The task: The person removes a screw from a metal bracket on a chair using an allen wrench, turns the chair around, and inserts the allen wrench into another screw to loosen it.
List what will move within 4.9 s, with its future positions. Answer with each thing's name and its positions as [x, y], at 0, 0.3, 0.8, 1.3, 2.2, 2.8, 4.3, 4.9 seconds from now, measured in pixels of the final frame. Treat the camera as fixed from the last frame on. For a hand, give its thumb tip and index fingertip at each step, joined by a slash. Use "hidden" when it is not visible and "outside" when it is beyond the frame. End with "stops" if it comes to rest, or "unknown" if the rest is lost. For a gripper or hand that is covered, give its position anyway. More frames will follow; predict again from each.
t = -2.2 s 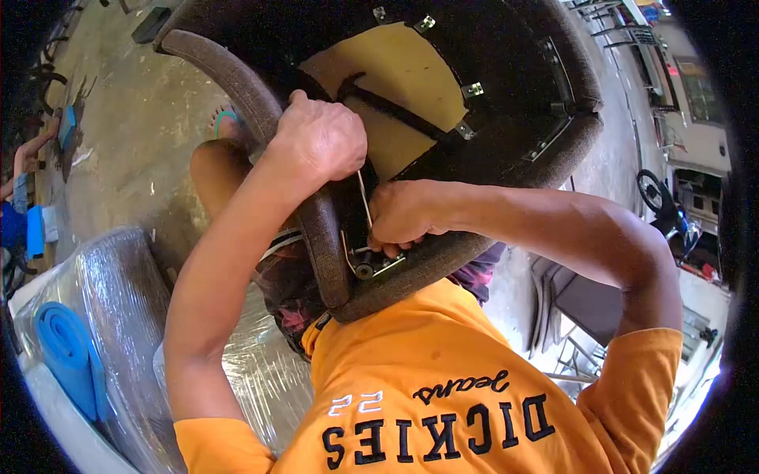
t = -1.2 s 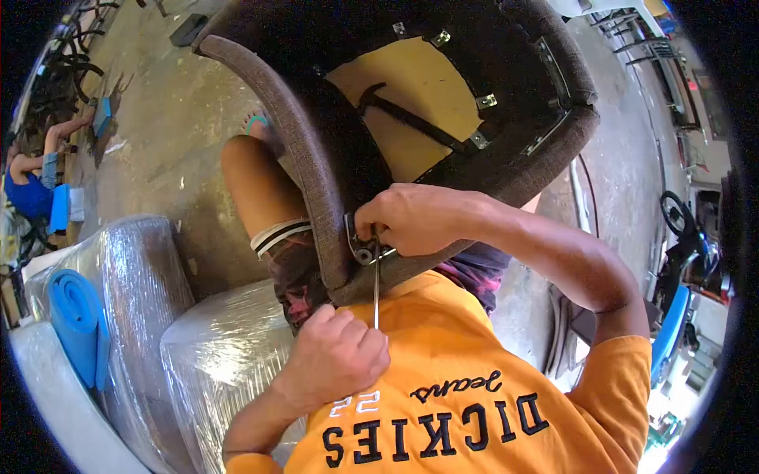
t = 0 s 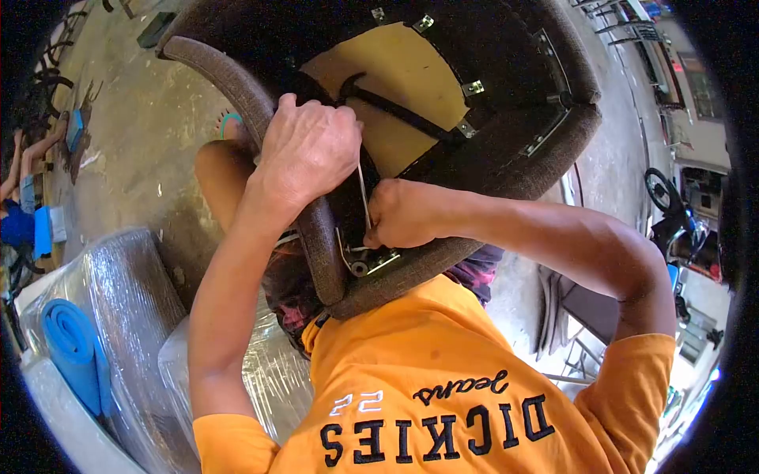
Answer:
long silver allen wrench: [363, 193] [363, 193] [362, 190] [348, 211] [352, 258] [398, 217] [363, 180] [356, 185]
left hand: [353, 128]/[336, 135] [355, 130]/[338, 133] [359, 128]/[342, 132] [331, 172]/[311, 185] [301, 287]/[296, 305] [381, 208]/[375, 198] [341, 123]/[342, 126] [330, 124]/[333, 117]
right hand: [371, 241]/[378, 233] [370, 242]/[380, 235] [370, 244]/[381, 241] [375, 247]/[378, 244] [428, 251]/[421, 243] [451, 190]/[456, 194] [379, 241]/[396, 243] [368, 247]/[390, 249]

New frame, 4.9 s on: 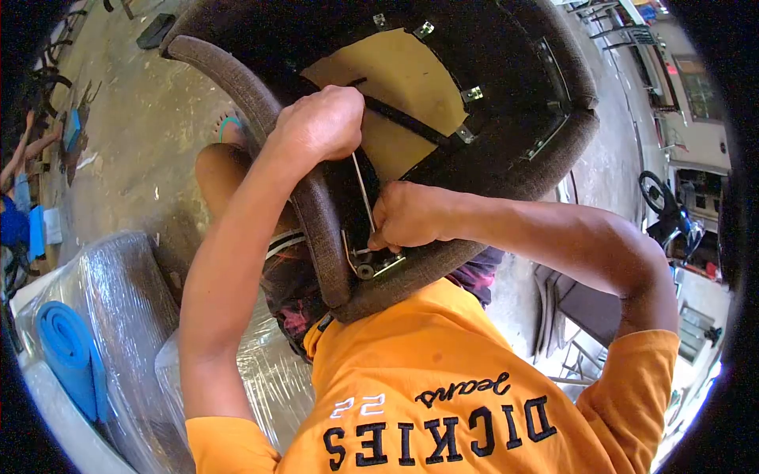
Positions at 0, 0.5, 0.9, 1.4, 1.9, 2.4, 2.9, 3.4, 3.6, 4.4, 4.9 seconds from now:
long silver allen wrench: [362, 188] [360, 190] [360, 194] [360, 209] [387, 313] [359, 185] [366, 195] [364, 198] [365, 197] [384, 257] [395, 294]
left hand: [335, 127]/[338, 121] [339, 128]/[339, 122] [365, 133]/[345, 131] [373, 156]/[339, 170] [402, 354]/[384, 365] [355, 135]/[319, 156] [351, 146]/[334, 148] [347, 149]/[334, 150] [346, 146]/[332, 146] [394, 289]/[369, 299] [399, 333]/[382, 333]
right hand: [374, 250]/[395, 252] [373, 249]/[392, 254] [378, 249]/[386, 255] [381, 245]/[383, 244] [396, 253]/[380, 255] [390, 247]/[390, 246] [374, 257]/[392, 256] [371, 255]/[390, 255] [369, 255]/[385, 254] [389, 251]/[382, 250] [400, 241]/[390, 241]

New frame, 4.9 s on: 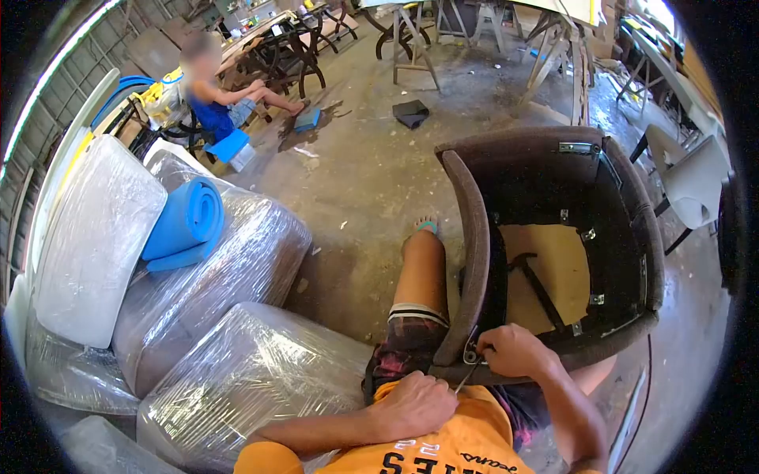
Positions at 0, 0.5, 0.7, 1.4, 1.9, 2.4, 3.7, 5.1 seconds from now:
left hand: [448, 408]/[434, 403] [459, 403]/[432, 400] stops

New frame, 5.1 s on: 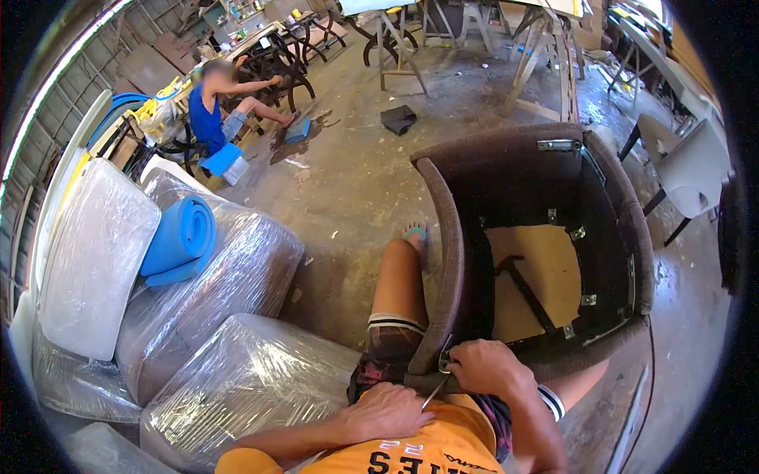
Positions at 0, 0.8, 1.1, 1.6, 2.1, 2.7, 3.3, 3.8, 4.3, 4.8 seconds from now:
long silver allen wrench: [433, 396] [434, 393] [423, 371] [466, 329] [488, 308] [481, 329] [479, 331] [484, 328] [477, 320] [439, 392]
left hand: [433, 418]/[407, 409] [437, 406]/[414, 400] [435, 376]/[403, 378] [473, 313]/[446, 324] [504, 287]/[480, 283] [492, 297]/[483, 290] [486, 299]/[484, 292] [500, 296]/[490, 293] [495, 289]/[482, 287] [420, 421]/[407, 418]
right hand: [452, 368]/[460, 365] [453, 366]/[462, 366] [457, 358]/[463, 360] [476, 349]/[480, 348] [473, 352]/[481, 355] [462, 361]/[474, 370] [460, 361]/[473, 370] [460, 361]/[470, 368] [462, 358]/[472, 361] [470, 364]/[463, 360]

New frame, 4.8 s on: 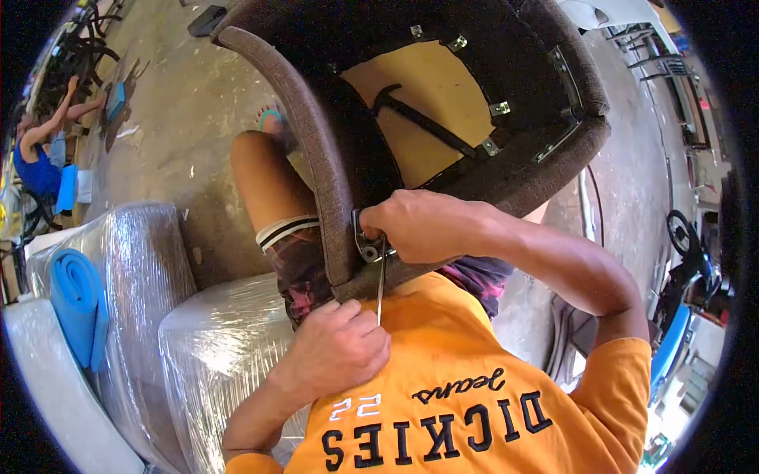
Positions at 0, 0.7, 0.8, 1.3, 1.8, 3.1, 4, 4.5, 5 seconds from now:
long silver allen wrench: [381, 294] [387, 164] [393, 169] [386, 187] [384, 178] [381, 161] [380, 186] [379, 190] [378, 183]
left hand: [383, 341]/[365, 350] [392, 112]/[367, 121] [397, 113]/[375, 120] [375, 133]/[367, 136] [388, 119]/[370, 125] [373, 101]/[355, 120] [375, 126]/[358, 135] [370, 127]/[356, 136] [377, 120]/[362, 117]
right hand: [397, 237]/[386, 235] [390, 222]/[401, 220] [388, 224]/[401, 222] [387, 236]/[404, 238] [388, 232]/[395, 230] [396, 223]/[396, 223] [390, 231]/[392, 230] stops

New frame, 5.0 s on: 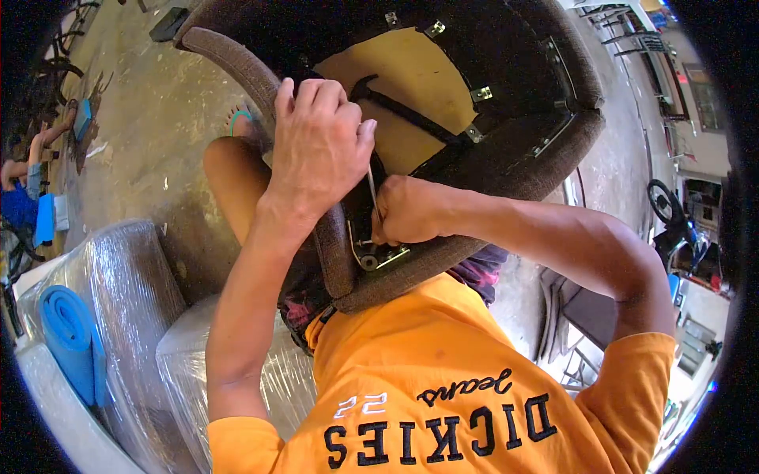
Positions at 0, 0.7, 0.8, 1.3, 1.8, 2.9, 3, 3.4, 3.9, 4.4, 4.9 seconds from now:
long silver allen wrench: [372, 190] [382, 305] [385, 305] [365, 227] [377, 191] [378, 190] [377, 182] [365, 306] [363, 310] [247, 334] [235, 330]
left hand: [368, 123]/[350, 120] [381, 353]/[373, 356] [384, 364]/[377, 365] [356, 203]/[333, 217] [361, 131]/[351, 130] [383, 122]/[360, 130] [378, 124]/[356, 135] [353, 331]/[339, 348] [361, 336]/[344, 344] [200, 344]/[211, 348] [188, 333]/[202, 336]
right hand: [386, 237]/[387, 239] [397, 246]/[386, 245] [394, 249]/[383, 250] [406, 255]/[395, 253] [382, 239]/[391, 241] [378, 247]/[387, 239] [379, 248]/[389, 239] [391, 255]/[379, 246] [381, 234]/[385, 231] [370, 247]/[380, 237] [325, 214]/[333, 209]

